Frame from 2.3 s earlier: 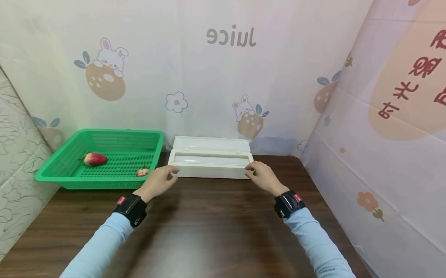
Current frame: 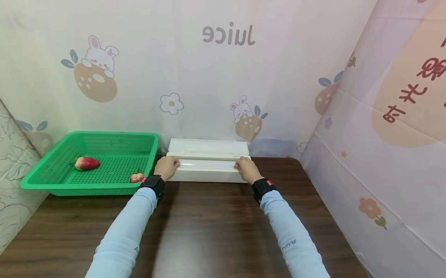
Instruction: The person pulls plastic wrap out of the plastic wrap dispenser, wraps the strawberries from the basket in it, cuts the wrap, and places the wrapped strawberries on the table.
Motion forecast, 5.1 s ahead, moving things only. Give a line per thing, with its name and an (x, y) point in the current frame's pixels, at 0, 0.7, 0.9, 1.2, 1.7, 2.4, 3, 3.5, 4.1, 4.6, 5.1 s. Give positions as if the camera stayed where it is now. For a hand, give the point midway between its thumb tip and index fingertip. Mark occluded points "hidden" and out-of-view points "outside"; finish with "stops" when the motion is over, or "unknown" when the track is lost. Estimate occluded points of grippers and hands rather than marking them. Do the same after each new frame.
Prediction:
clear plastic wrap sheet: hidden hidden hidden hidden (209, 164) (209, 163) (209, 161) (210, 158) (210, 154) (209, 148) (208, 142)
left hand: (185, 165) (185, 162) (185, 162) (187, 162) (186, 163) (187, 159) (187, 155) (185, 150) (184, 139) (183, 130) (181, 120)
right hand: (242, 168) (242, 164) (241, 165) (243, 166) (246, 165) (245, 162) (246, 159) (249, 152) (251, 143) (253, 134) (252, 125)

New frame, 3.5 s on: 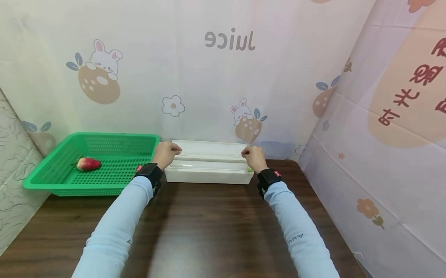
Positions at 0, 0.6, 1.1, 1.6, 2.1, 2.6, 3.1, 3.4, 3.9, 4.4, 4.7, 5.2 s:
clear plastic wrap sheet: (210, 159) (211, 155) (210, 149) (209, 143) (210, 142) (211, 142) (209, 141) (209, 145) (208, 163) (203, 192) (204, 202) (206, 209)
left hand: (186, 151) (185, 141) (185, 132) (183, 122) (182, 116) (180, 114) (177, 112) (175, 121) (170, 154) (165, 201) (165, 217) (170, 240)
right hand: (249, 154) (251, 145) (253, 136) (252, 127) (255, 121) (258, 118) (258, 116) (258, 124) (262, 155) (256, 201) (261, 216) (260, 234)

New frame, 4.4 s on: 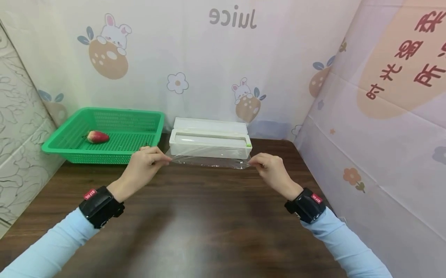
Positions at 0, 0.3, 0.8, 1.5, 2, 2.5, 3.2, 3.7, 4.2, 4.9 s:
clear plastic wrap sheet: (209, 154) (209, 165) (210, 173) (211, 179) (209, 180) (210, 180) (209, 179) (208, 178) (209, 174) (208, 170)
left hand: (174, 161) (174, 176) (177, 199) (180, 208) (180, 214) (178, 215) (172, 223) (171, 220) (152, 145) (150, 150)
right hand: (257, 164) (261, 178) (259, 195) (254, 205) (250, 208) (249, 209) (250, 212) (249, 213) (246, 208) (242, 202)

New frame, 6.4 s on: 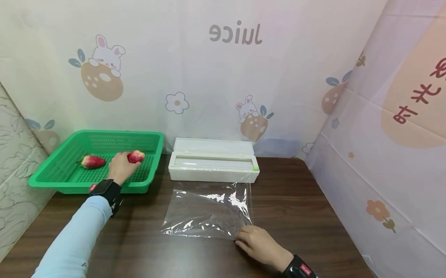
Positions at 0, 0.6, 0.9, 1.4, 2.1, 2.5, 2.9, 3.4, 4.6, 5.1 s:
red and cream strawberry: (136, 157) (167, 189) (194, 233) (204, 243) (210, 217) stops
left hand: (140, 159) (170, 191) (200, 235) (210, 244) (216, 217) (218, 216) (218, 217) (216, 217) (209, 240) (210, 235)
right hand: (242, 243) (233, 231) (221, 236) (215, 246) (220, 219) stops

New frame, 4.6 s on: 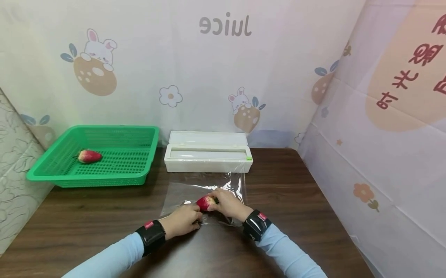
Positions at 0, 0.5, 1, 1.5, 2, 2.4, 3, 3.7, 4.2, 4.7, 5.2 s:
left hand: (205, 226) (206, 221) (207, 216) (207, 210) (207, 210) (207, 209) (204, 206) (194, 207) (186, 201) (181, 193) (212, 214)

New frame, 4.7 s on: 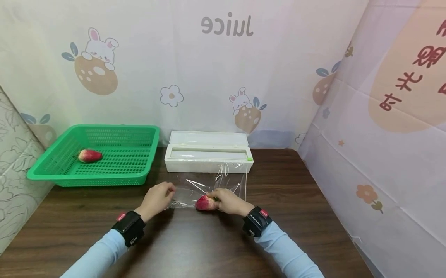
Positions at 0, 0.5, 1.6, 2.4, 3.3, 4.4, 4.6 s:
left hand: (182, 194) (212, 215) (216, 200) (215, 198) (215, 197) (215, 196) (214, 194)
right hand: (216, 201) (213, 202) (219, 194) (231, 190) (234, 185) (218, 197) (218, 195)

